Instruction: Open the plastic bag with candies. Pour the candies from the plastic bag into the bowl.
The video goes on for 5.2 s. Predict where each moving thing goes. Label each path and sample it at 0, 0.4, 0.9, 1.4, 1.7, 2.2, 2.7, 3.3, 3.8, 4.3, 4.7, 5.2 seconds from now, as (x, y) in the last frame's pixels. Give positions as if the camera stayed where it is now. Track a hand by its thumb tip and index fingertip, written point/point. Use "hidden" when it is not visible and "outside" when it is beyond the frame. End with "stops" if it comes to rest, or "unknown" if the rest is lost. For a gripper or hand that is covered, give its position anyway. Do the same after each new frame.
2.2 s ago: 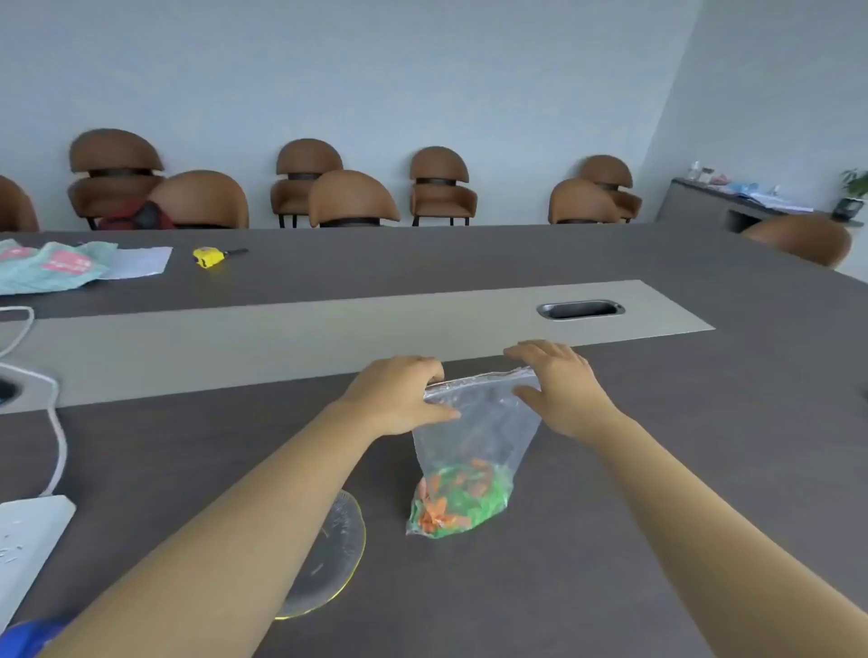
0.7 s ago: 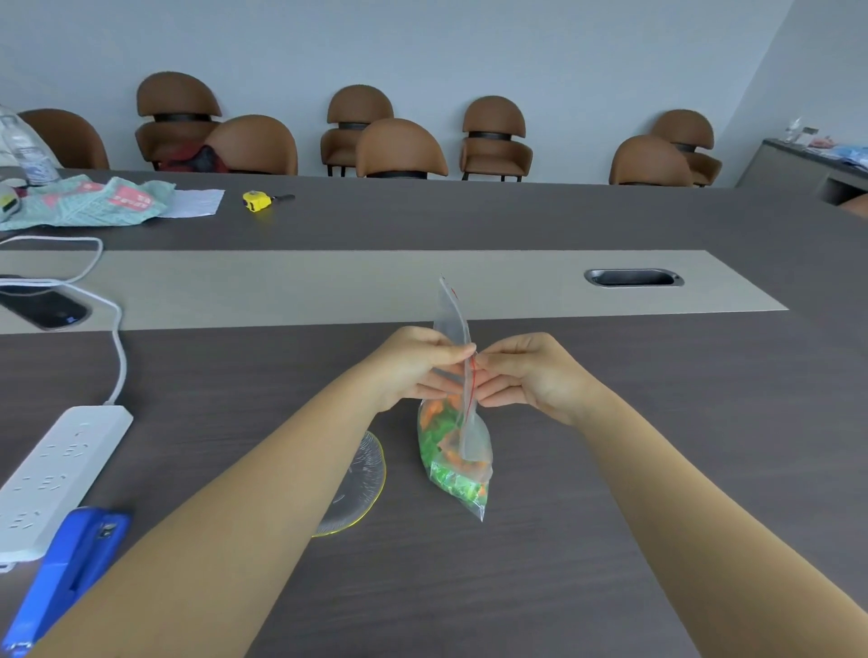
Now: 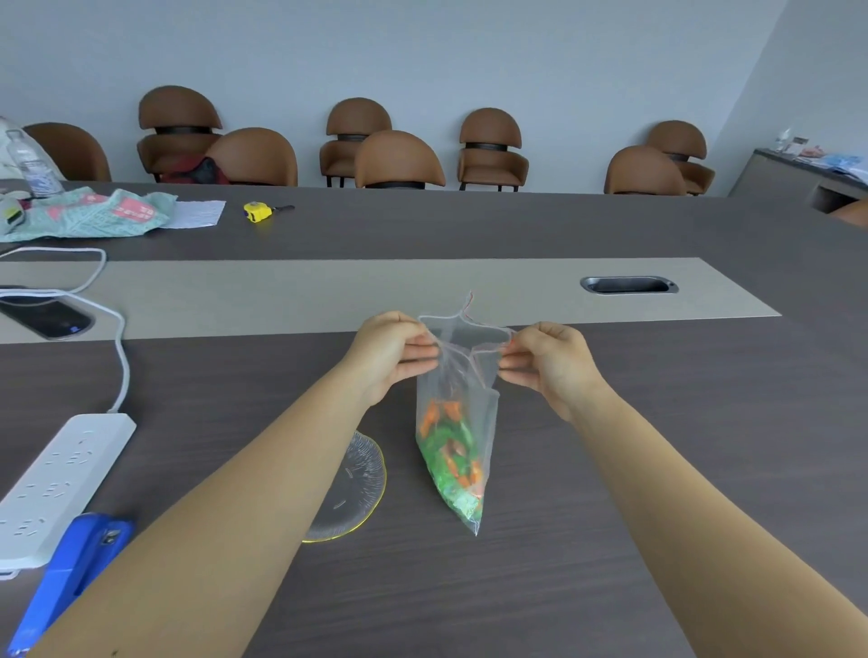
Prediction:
clear plastic zip bag: (457, 411) (426, 386) (427, 397) (419, 381) (421, 378) (327, 512) (323, 509) (326, 527) (306, 528) (295, 514) (293, 496) (296, 486)
green and orange wrapped candies: (452, 454) (415, 446) (416, 447) (414, 437) (421, 450) (329, 590) (337, 580) (337, 588) (324, 591) (306, 546) (308, 520) (310, 510)
left hand: (422, 327)/(424, 331) (366, 299)/(369, 303) (426, 345)/(431, 348) (392, 337)/(400, 351) (384, 332)/(389, 350) (291, 428)/(300, 445) (301, 530)/(302, 535) (306, 593)/(296, 589) (282, 568)/(306, 572) (275, 556)/(291, 537) (258, 546)/(277, 517) (251, 505)/(256, 505)
right hand: (512, 340)/(509, 346) (523, 328)/(517, 335) (474, 320)/(472, 324) (439, 370)/(435, 371) (448, 360)/(451, 371) (358, 470)/(361, 492) (366, 466)/(361, 476) (365, 567)/(370, 562) (342, 536)/(351, 569) (347, 543)/(328, 536) (357, 520)/(349, 503) (360, 485)/(362, 492)

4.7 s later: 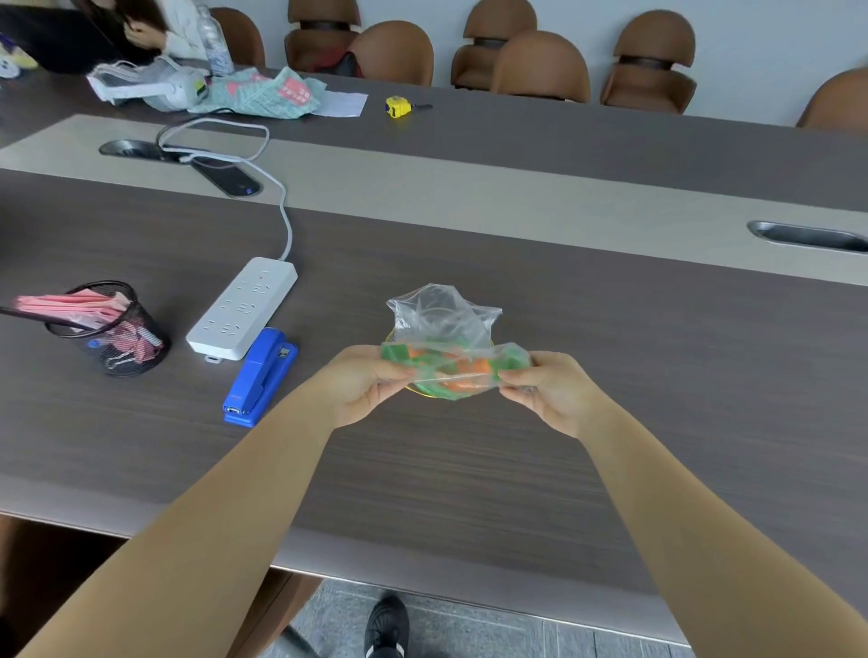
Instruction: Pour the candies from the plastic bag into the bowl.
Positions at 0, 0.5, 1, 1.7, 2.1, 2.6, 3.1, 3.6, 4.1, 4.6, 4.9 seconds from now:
clear plastic zip bag: (445, 345) (445, 340) (443, 339) (446, 333) (446, 340) (447, 337) (444, 314) (444, 312) (449, 293) (546, 275) (609, 376)
green and orange wrapped candies: (450, 370) (451, 369) (447, 364) (444, 363) (445, 373) (448, 364) (440, 346) (437, 359) stops
left hand: (415, 375)/(432, 356) (406, 345)/(408, 347) (400, 325)/(396, 327) (402, 309)/(390, 306) (406, 353)/(401, 348) (405, 332)/(388, 330) (398, 283)/(379, 281) (399, 263)/(386, 267) (407, 233)/(394, 234) (498, 274)/(480, 264) (572, 417)/(563, 388)
right hand: (498, 379)/(486, 367) (503, 351)/(499, 361) (499, 341)/(508, 351) (507, 300)/(525, 313) (490, 347)/(491, 337) (500, 337)/(507, 329) (499, 288)/(513, 277) (501, 268)/(515, 259) (514, 243)/(530, 231) (618, 285)/(630, 279) (710, 427)/(703, 426)

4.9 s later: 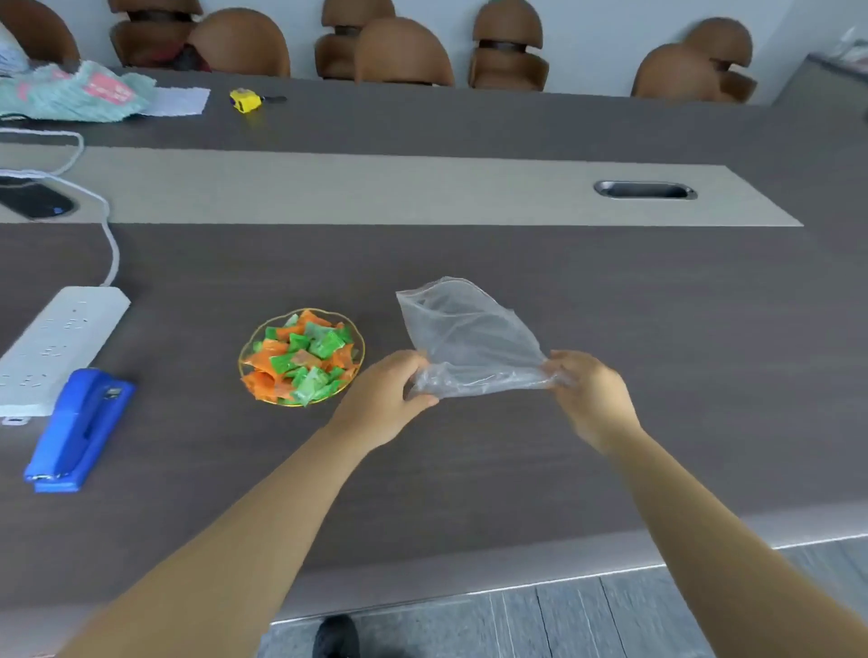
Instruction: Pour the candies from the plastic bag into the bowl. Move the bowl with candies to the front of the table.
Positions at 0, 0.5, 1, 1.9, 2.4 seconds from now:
clear plastic zip bag: (468, 345) (490, 365) (490, 365) (490, 365) hidden
gold-rimmed glass bowl: (301, 357) (301, 357) (301, 357) (332, 237) (336, 187)
green and orange wrapped candies: (300, 360) (300, 360) (300, 360) (330, 239) (335, 188)
left hand: (434, 393)/(426, 365) (437, 423)/(427, 363) (267, 407)/(234, 337) (314, 263)/(288, 231) (324, 206)/(309, 187)
right hand: (555, 374)/(553, 374) (526, 422)/(536, 371) (345, 399)/(369, 338) (357, 259)/(374, 236) (360, 204)/(371, 192)

